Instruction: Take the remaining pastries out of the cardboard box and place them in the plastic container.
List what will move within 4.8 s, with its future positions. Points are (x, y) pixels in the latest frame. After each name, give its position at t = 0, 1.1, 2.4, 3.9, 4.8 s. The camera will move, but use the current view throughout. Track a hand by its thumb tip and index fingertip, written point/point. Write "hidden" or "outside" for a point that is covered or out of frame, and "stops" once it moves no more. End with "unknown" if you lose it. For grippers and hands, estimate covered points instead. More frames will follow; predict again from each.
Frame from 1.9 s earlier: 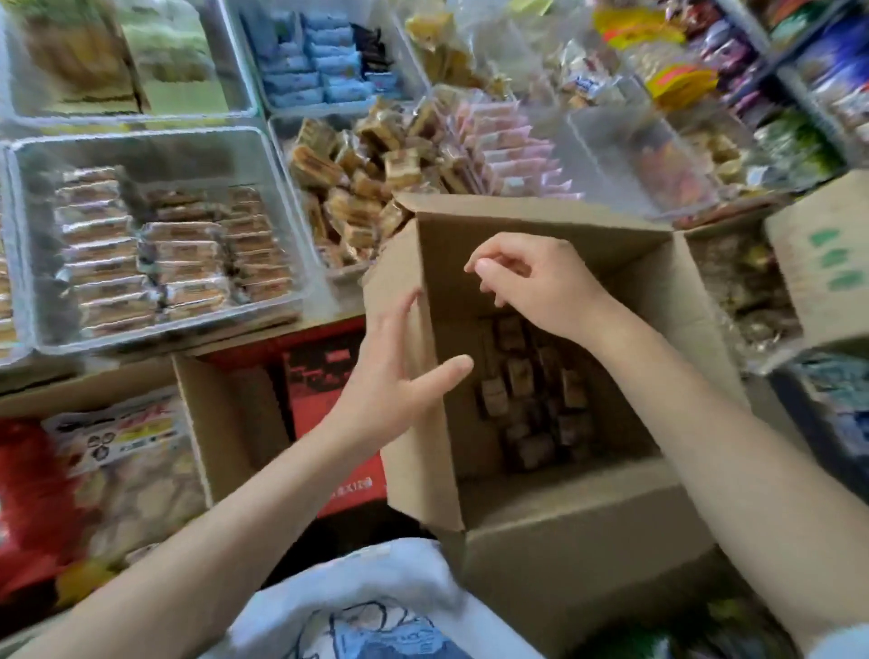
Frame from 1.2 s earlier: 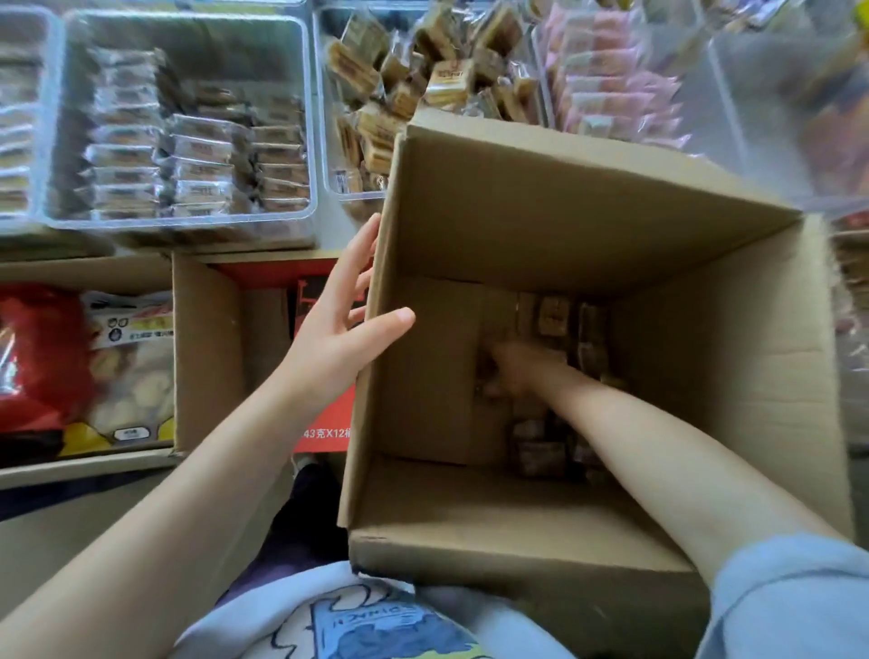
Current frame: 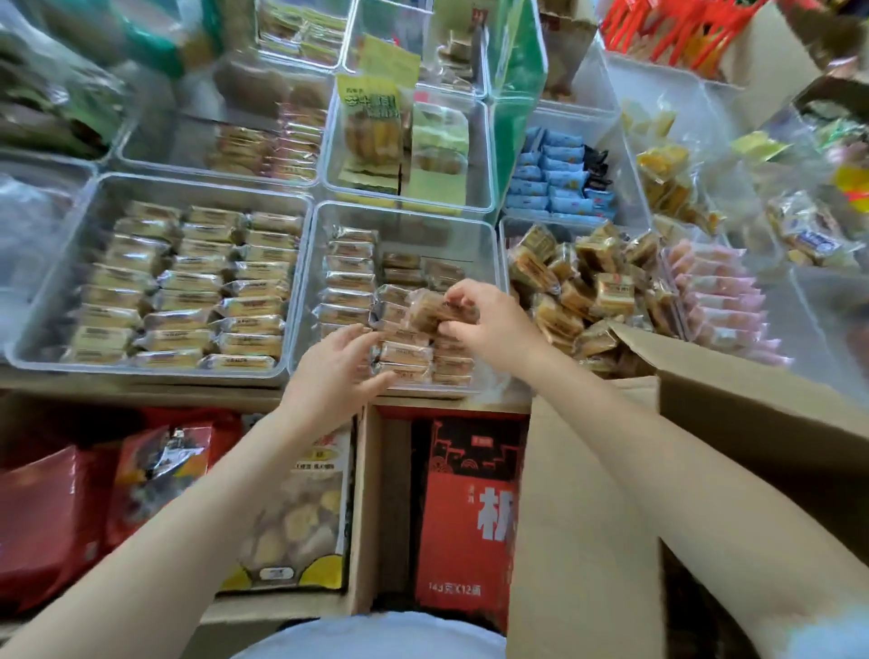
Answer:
open cardboard box: (733, 523) (733, 523) (714, 575) (729, 526) (729, 526)
wrapped brown pastry: (437, 312) (402, 285) (402, 285) hidden hidden
wrapped brown pastry: hidden hidden (719, 513) (439, 255) (396, 270)
left hand: (396, 371)/(380, 330) (446, 403)/(442, 369) (751, 535)/(747, 487) (424, 294)/(398, 281) (393, 319)/(393, 283)
right hand: (440, 324)/(443, 302) (529, 333)/(517, 347) (750, 535)/(722, 502) (443, 268)/(455, 258) (395, 270)/(407, 258)

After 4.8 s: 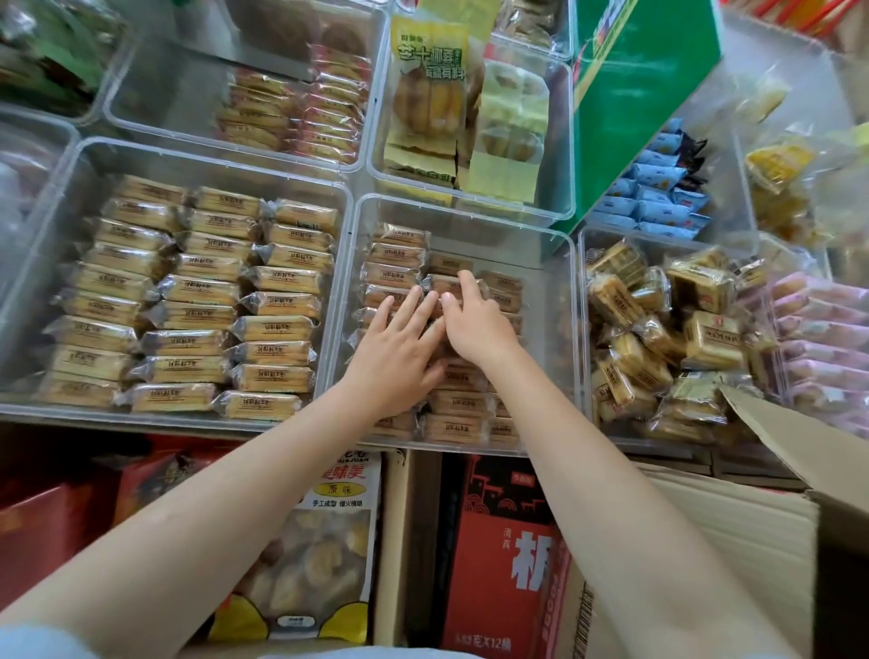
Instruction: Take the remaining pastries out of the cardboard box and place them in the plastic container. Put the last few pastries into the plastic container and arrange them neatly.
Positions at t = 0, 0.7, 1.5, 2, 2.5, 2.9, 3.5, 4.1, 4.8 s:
open cardboard box: (781, 571) (781, 571) (714, 597) (725, 609) (759, 617) stops
wrapped brown pastry: hidden hidden hidden (703, 608) (851, 589) (572, 477) (473, 252) (456, 265) (462, 266)
left hand: (446, 356)/(447, 306) (615, 559)/(613, 499) outside/(834, 649) outside/(825, 650) outside (611, 544)/(604, 530) (425, 411)/(404, 355) (425, 411)/(406, 351) outside
right hand: (452, 290)/(464, 271) (650, 426)/(629, 449) (731, 627)/(712, 569) (700, 629)/(696, 568) outside/(856, 656) (634, 552)/(611, 491) (491, 261)/(484, 235) (442, 311)/(442, 280) outside

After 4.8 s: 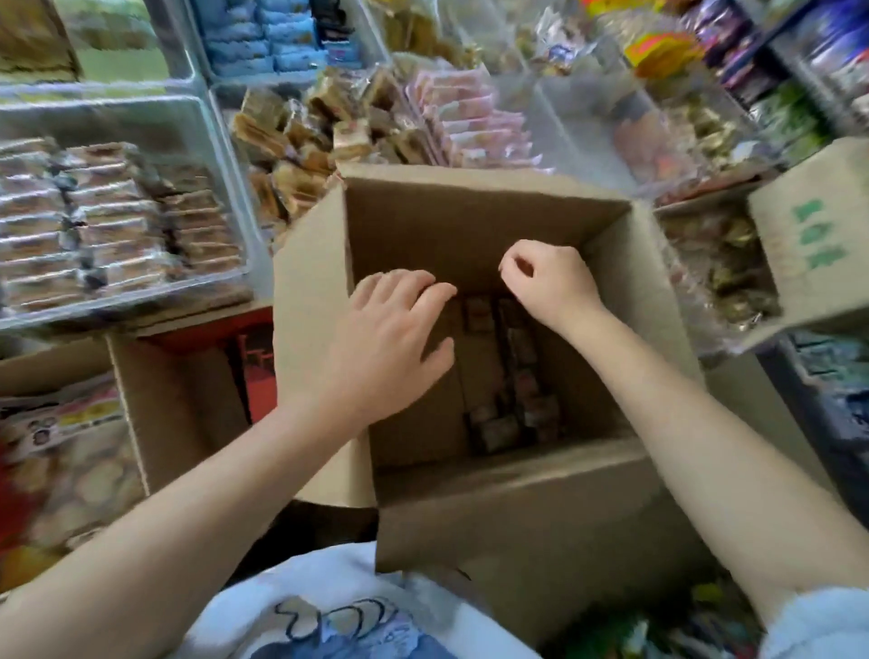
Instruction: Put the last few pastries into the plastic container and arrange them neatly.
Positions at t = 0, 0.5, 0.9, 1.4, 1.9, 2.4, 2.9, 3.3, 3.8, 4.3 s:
open cardboard box: (496, 374) (489, 350) (491, 355) (495, 340) stops
wrapped brown pastry: (478, 314) (485, 308) (464, 334) (425, 251) (76, 250) (49, 99) (69, 135) (76, 139) (93, 143) (93, 143)
left hand: (450, 334)/(445, 288) (437, 321)/(416, 279) (429, 321)/(412, 275) (425, 279)/(393, 243) (63, 216)/(76, 227) (25, 275)/outside (29, 281)/(2, 247) (29, 281)/(10, 246) (199, 320)/(217, 293) (539, 360)/(542, 335)
right hand: (511, 260)/(506, 276) (480, 322)/(471, 289) (446, 351)/(451, 321) (435, 217)/(396, 275) (87, 254)/(77, 212) (86, 109)/(72, 76) (101, 130)/(73, 116) (88, 171)/(92, 149) (238, 175)/(262, 216) (514, 305)/(515, 321)

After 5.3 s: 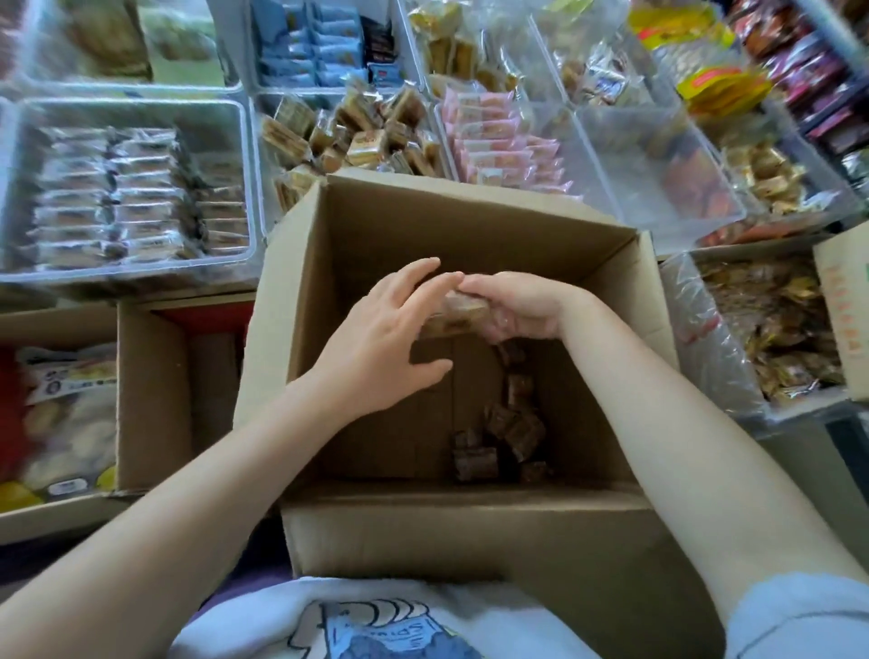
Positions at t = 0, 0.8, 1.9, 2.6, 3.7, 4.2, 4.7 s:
open cardboard box: (468, 387) (468, 387) (468, 387) (496, 380) (378, 367) (384, 331) (357, 332)
wrapped brown pastry: (455, 314) (130, 193) (94, 228) hidden hidden hidden hidden
wrapped brown pastry: hidden hidden hidden (486, 469) (189, 154) (129, 181) (196, 240)
left hand: (447, 358)/(455, 276) (81, 199)/(105, 202) (224, 313)/(225, 242) (332, 352)/(318, 276) (173, 283)/(137, 215) (201, 279)/(209, 255) (147, 287)/(155, 250)
right hand: (450, 280)/(446, 315) (157, 189)/(143, 173) (230, 175)/(237, 203) (487, 490)/(482, 463) (179, 112)/(165, 148) (143, 187)/(149, 183) (203, 240)/(208, 231)

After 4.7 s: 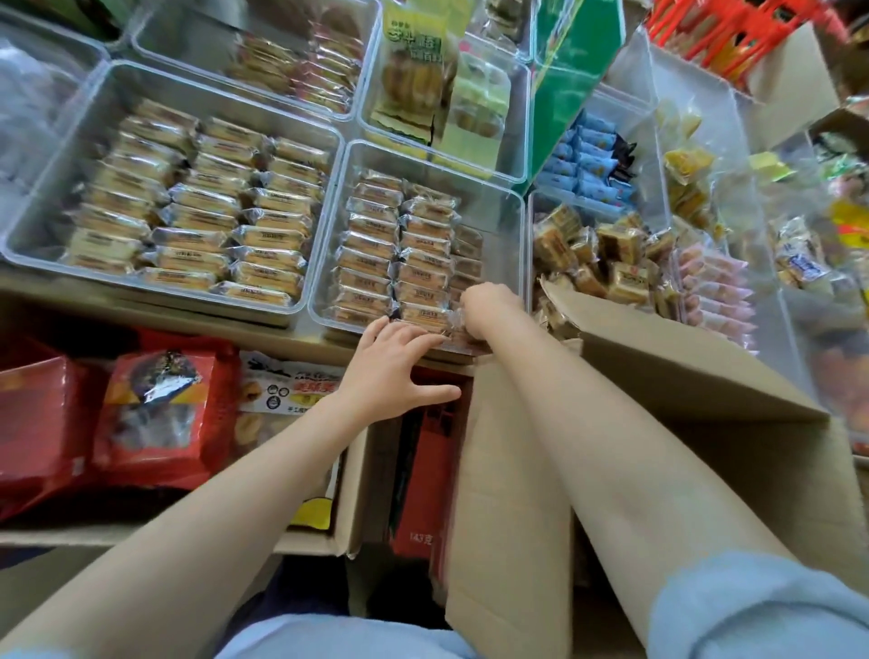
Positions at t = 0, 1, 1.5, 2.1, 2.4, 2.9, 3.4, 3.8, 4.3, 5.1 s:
open cardboard box: (659, 496) (659, 496) (659, 496) (694, 545) (694, 557) (682, 514) (682, 514) (682, 514) (682, 514) (679, 539)
wrapped brown pastry: hidden hidden hidden (627, 529) (675, 491) (702, 362) (471, 270) (465, 311) (471, 303) (471, 303)
left hand: (461, 386)/(444, 332) (453, 386)/(442, 330) (707, 493)/(700, 460) (699, 480)/(681, 460) (695, 481)/(689, 468) (528, 360)/(505, 333) (427, 335)/(417, 301) (426, 332)/(415, 300) (425, 333)/(411, 301) (676, 413)/(682, 350)
right hand: (475, 329)/(469, 313) (458, 286)/(448, 276) (711, 432)/(691, 455) (649, 590)/(629, 522) (673, 466)/(655, 480) (776, 304)/(659, 343) (484, 273)/(479, 271) (441, 288)/(450, 300) (515, 287)/(499, 304) (616, 459)/(607, 476)

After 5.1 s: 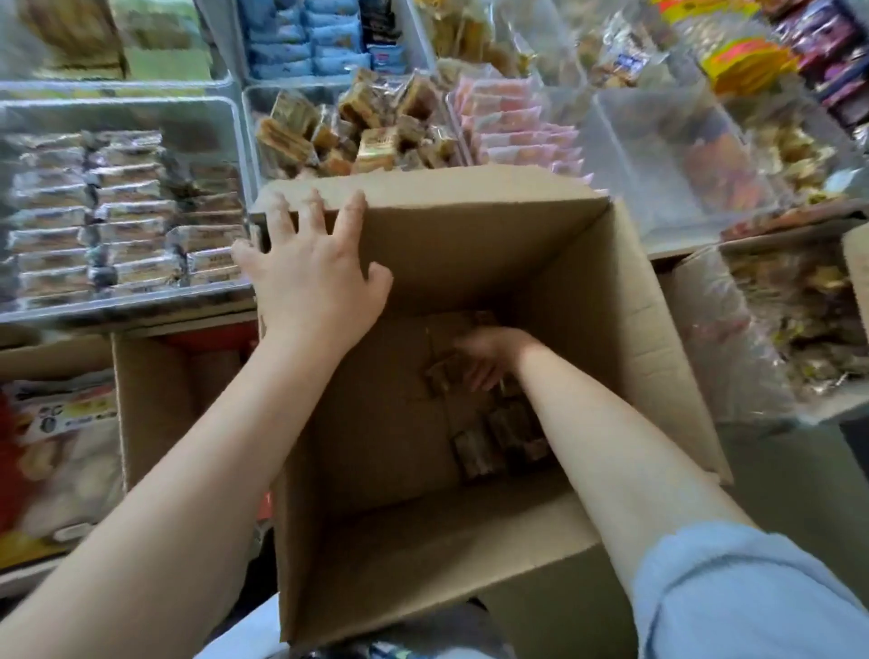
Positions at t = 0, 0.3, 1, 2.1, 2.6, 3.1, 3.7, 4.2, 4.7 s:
open cardboard box: (475, 394) (491, 387) (479, 367) (479, 367) (479, 367) (479, 367) (479, 367) (479, 367) (488, 376)
wrapped brown pastry: (445, 372) (453, 376) (239, 203) (183, 198) (192, 210) (197, 225) (206, 217) stops
left hand: (377, 261)/(352, 187) (383, 256)/(359, 185) (222, 198)/(217, 153) (107, 274)/(125, 249) (109, 276)/(125, 253) (96, 276)/(126, 256) (125, 287)/(137, 255) (352, 371)/(363, 345) (337, 364)/(357, 358)
right hand: (446, 340)/(459, 361) (430, 357)/(439, 375) (261, 148)/(201, 152) (179, 185)/(179, 180) (190, 184)/(192, 185) (170, 210)/(201, 226) (79, 207)/(131, 266) (432, 377)/(455, 370) (456, 455)/(460, 444)

